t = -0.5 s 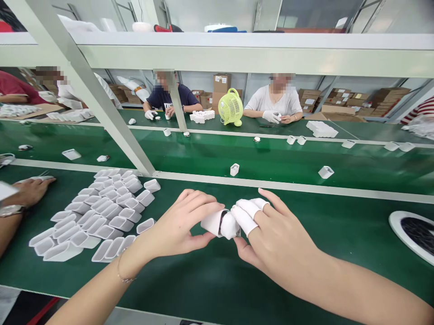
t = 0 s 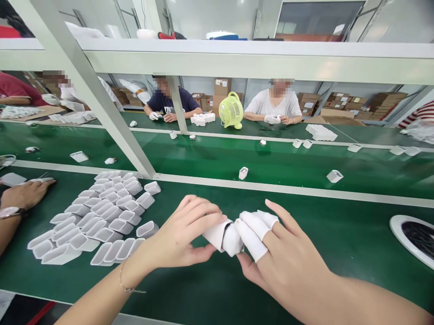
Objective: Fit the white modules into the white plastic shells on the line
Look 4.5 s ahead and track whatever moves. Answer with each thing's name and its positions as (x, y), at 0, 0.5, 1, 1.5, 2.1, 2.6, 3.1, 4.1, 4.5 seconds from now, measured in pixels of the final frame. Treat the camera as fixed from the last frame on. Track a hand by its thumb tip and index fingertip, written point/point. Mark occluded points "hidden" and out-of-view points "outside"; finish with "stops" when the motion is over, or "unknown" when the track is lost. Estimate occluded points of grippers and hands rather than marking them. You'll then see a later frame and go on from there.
white plastic shell: (217, 234) (226, 239) (228, 245) (230, 236) (230, 244) (244, 236) (239, 196) (247, 167) (247, 167)
white module with circuit board: (232, 239) (239, 247) (233, 244) (234, 235) (233, 241) (241, 234) (237, 197) hidden hidden
left hand: (214, 235)/(227, 221) (219, 239)/(233, 225) (222, 244)/(235, 225) (230, 250)/(239, 221) (222, 245)/(243, 222) (232, 235)/(251, 218) (241, 198)/(240, 189) (215, 167)/(211, 162) (217, 170)/(216, 164)
right hand: (246, 243)/(246, 248) (258, 254)/(248, 245) (237, 257)/(240, 203) (236, 234)/(232, 209) (243, 244)/(233, 241) (244, 251)/(237, 240) (266, 190)/(257, 186) (259, 196)/(254, 193) (257, 199)/(253, 195)

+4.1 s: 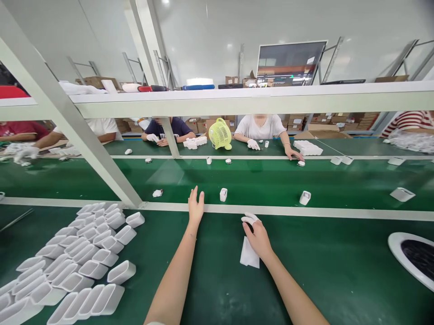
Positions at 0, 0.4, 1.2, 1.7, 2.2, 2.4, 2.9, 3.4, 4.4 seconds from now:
white plastic shell: (135, 219) (135, 219) (135, 219) (135, 219) (135, 219) (135, 219) (135, 219) (135, 219) (207, 200)
white module with circuit board: (157, 193) (157, 193) (157, 193) (157, 193) (157, 193) (157, 193) (145, 193) (159, 201) (186, 194)
left hand: (201, 193)/(198, 187) (203, 195)/(202, 189) (167, 207)/(170, 204) (163, 206)/(167, 204) (167, 208)/(169, 203) (168, 208)/(170, 203) (170, 207)/(172, 203) (173, 206)/(176, 204) (201, 205)/(198, 203)
right hand: (245, 222)/(241, 219) (244, 225)/(240, 221) (191, 207)/(191, 199) (183, 196)/(188, 193) (198, 198)/(198, 190) (201, 199)/(203, 193) (210, 199)/(209, 191) (219, 201)/(216, 193) (239, 189)/(239, 177)

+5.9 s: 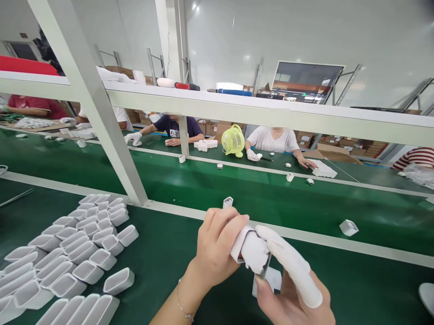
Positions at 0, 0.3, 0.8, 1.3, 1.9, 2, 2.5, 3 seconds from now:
white plastic shell: (241, 244) (241, 242) (239, 246) (242, 241) (246, 234) (245, 234) (251, 242) (256, 248)
white module with circuit board: (256, 252) (254, 252) (252, 259) (249, 246) (250, 236) (249, 235) (252, 244) (250, 246)
left hand: (240, 229)/(248, 220) (240, 227)/(247, 219) (241, 230)/(247, 224) (243, 231)/(251, 222) (262, 239)/(259, 230) (263, 245)/(258, 234) (252, 255)/(262, 241) (261, 260)/(264, 249)
right hand: (262, 272)/(270, 247) (257, 268)/(270, 245) (247, 276)/(266, 252) (247, 267)/(258, 232) (245, 243)/(259, 201) (253, 242)/(266, 207) (256, 251)/(249, 237) (262, 270)/(268, 236)

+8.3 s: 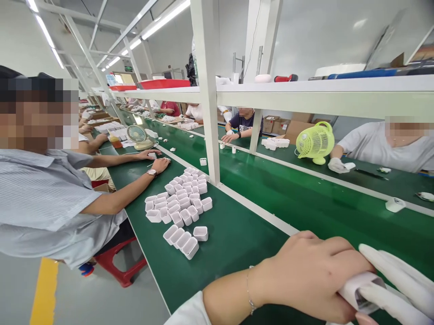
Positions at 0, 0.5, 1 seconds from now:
white plastic shell: (359, 292) (368, 298) (356, 278)
white module with circuit board: (365, 296) (373, 300) (358, 279)
left hand: (357, 297)/(369, 275) (368, 304)/(374, 282) (355, 287)/(368, 274)

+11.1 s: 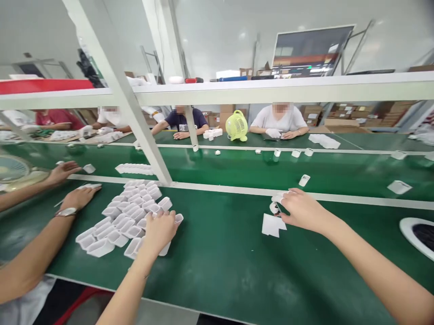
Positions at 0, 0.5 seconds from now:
white plastic shell: (177, 220) (240, 248)
white module with circuit board: (275, 208) (274, 223)
left hand: (178, 222)/(177, 221) (241, 258)/(247, 240)
right hand: (283, 210)/(285, 212) (287, 229)/(268, 211)

